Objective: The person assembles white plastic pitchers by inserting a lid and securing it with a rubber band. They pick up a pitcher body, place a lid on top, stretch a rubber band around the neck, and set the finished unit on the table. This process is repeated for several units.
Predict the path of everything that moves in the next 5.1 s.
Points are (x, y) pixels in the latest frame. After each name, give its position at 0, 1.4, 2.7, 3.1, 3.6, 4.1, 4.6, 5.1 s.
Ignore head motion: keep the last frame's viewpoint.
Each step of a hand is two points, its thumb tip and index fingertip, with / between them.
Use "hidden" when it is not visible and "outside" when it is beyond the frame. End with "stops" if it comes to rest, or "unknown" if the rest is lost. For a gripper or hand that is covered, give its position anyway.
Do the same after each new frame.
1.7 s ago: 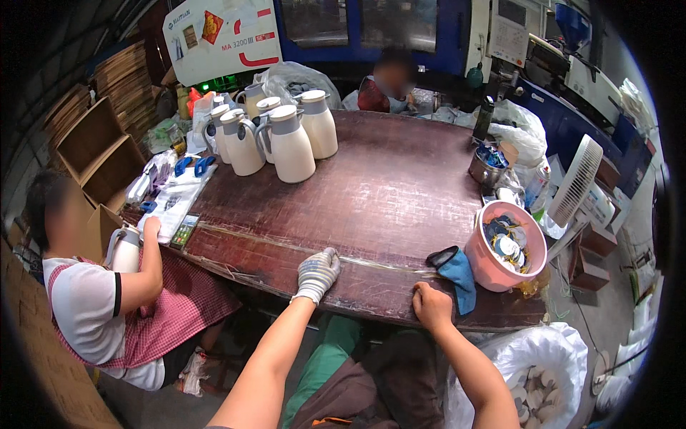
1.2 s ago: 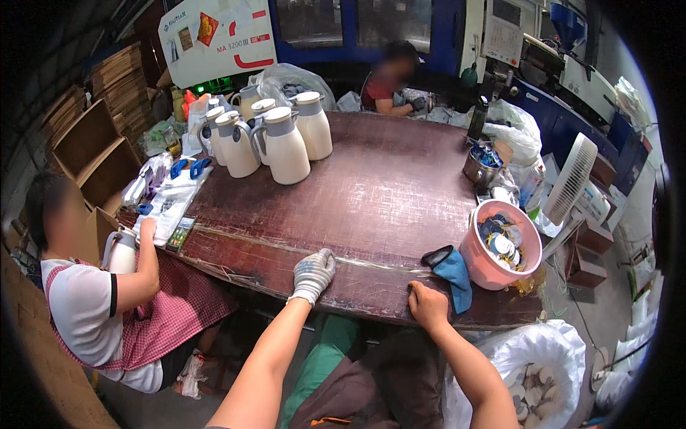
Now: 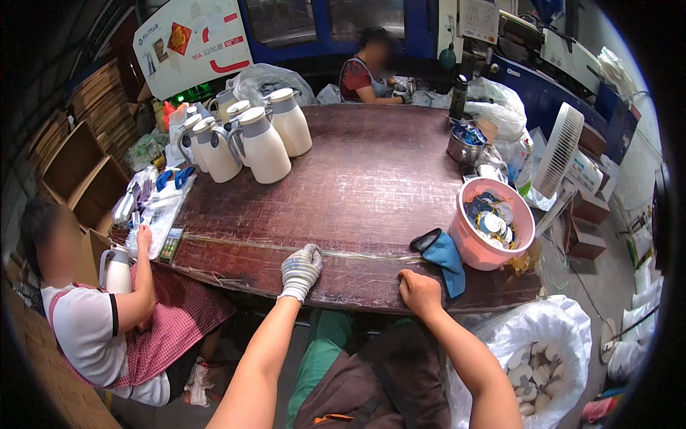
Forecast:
left hand: (316, 251)/(313, 250) (316, 251)/(313, 250) (316, 251)/(314, 250) (317, 252)/(314, 250) (317, 251)/(314, 250) (316, 251)/(314, 251) (316, 253)/(314, 252) (332, 195)/(333, 187)
right hand: (403, 281)/(403, 275) (402, 281)/(403, 275) (403, 280)/(403, 276) (403, 280)/(404, 276) (404, 281)/(404, 276) (402, 281)/(403, 275) (402, 281)/(403, 276) (356, 262)/(355, 249)

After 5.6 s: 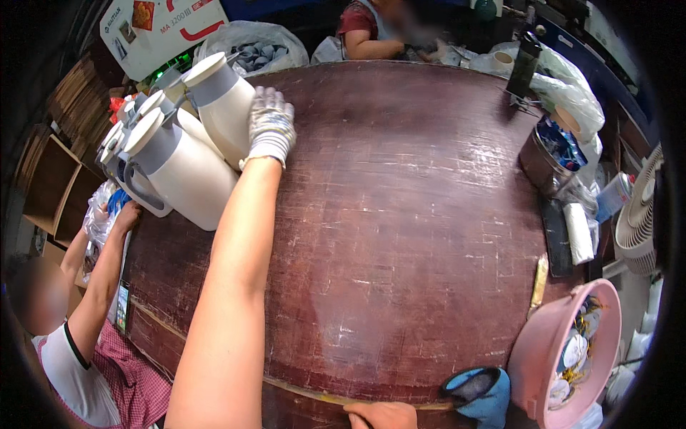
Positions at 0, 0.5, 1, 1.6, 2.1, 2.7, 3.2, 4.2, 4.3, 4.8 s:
white lidded pitcher with grey neck: (227, 107) (173, 146) (149, 185) stops
white lidded pitcher with grey neck: (184, 175) (155, 211) (139, 251) (128, 278) stops
left hand: (289, 122)/(286, 104) (236, 170)/(227, 158) (221, 209)/(213, 211) (368, 385)/(355, 355) (367, 377)/(358, 351) (370, 389)/(361, 361) (374, 394)/(366, 367) (394, 396)/(381, 364) stops
right hand: (351, 415)/(349, 406) (354, 409)/(351, 400) (352, 402)/(351, 395) outside outside outside outside outside outside outside

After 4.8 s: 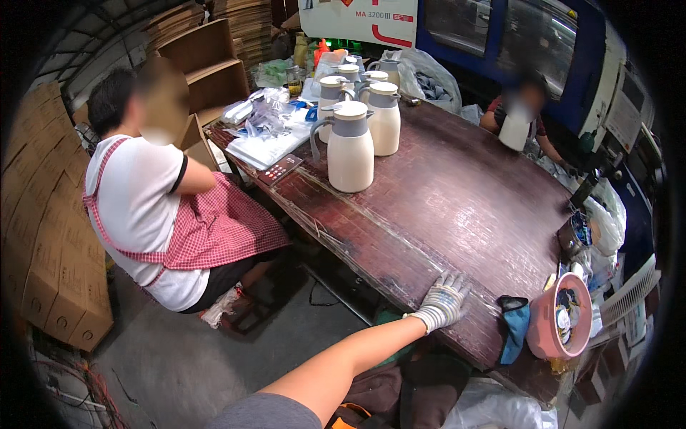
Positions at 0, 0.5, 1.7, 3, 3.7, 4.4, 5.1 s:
white pitcher with grey handle: (516, 128) (516, 128) (493, 172) (415, 408) (410, 403) (404, 401) (411, 407)
left hand: (467, 304)/(467, 281) (467, 301)/(466, 282) (471, 316)/(473, 299) (446, 361)/(463, 341) (431, 388)/(441, 373) (421, 387)/(436, 375) (414, 410)/(432, 392)
right hand: outside (465, 352)/(468, 344) (526, 162)/(533, 135) (464, 418)/(482, 392) outside outside (471, 409)/(479, 390)

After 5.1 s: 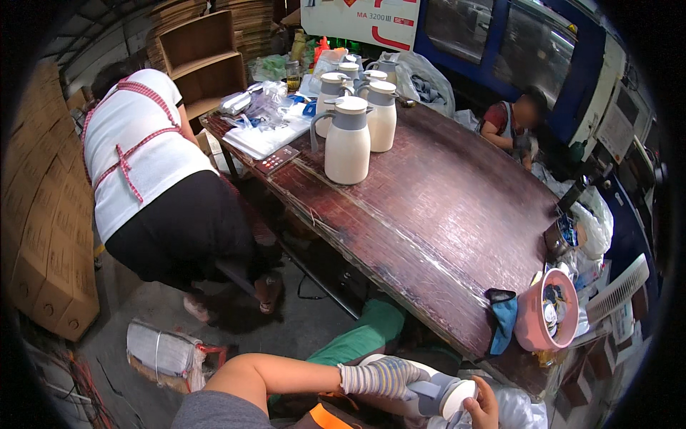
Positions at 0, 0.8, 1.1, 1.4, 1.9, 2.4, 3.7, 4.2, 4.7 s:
white pitcher with grey handle: (409, 393) (390, 391) (388, 400) (386, 400) (389, 388) (397, 387) (436, 357) (418, 363) (417, 361)
round white pitcher lid: (459, 399) (430, 409) (413, 423) (421, 417) (439, 394) (443, 373) (462, 324) stops
round blue tag with yellow rubber band: hidden hidden hidden hidden hidden hidden (574, 311) (450, 373) (423, 341)
left hand: (411, 397)/(427, 380) (416, 372)/(435, 363) (433, 387)/(449, 381) (437, 374)/(442, 369) (425, 362)/(433, 350) (416, 396)/(411, 394) (443, 365)/(439, 370) (429, 356)/(434, 359) (426, 338)/(425, 336)
right hand: (465, 398)/(472, 379) (413, 422)/(433, 387) outside/(401, 418) outside/(416, 401) (424, 410)/(440, 378) (442, 379)/(450, 356) (573, 312)/(578, 307) (463, 367)/(458, 366) (475, 368)/(468, 361)

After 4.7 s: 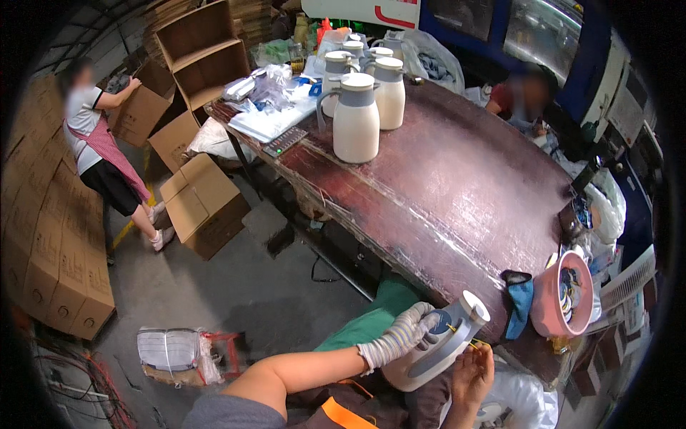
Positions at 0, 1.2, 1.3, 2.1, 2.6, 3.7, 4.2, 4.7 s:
white pitcher with grey handle: (431, 346) (427, 357) (429, 357) (435, 358) (425, 353) (408, 188) (411, 182) (400, 123)
round white pitcher lid: (475, 307) (477, 323) (475, 323) (474, 322) (459, 312) (407, 132) (413, 135) (401, 83)
round blue tag with yellow rubber band: (437, 325) (470, 351) (466, 353) (436, 361) (436, 366) (410, 180) (392, 160) hidden
left hand: (440, 322)/(439, 319) (432, 338)/(433, 317) (429, 337)/(429, 318) (434, 334)/(440, 325) (428, 313)/(427, 303) (403, 179)/(389, 157) (416, 246)/(416, 227) (396, 198)/(388, 184)
right hand: (490, 354)/(482, 346) (483, 349)/(477, 348) (477, 351)/(471, 350) (444, 369)/(437, 368) (444, 373)/(441, 373) (421, 380)/(416, 379) (415, 378)/(412, 376) (409, 377)/(407, 376)

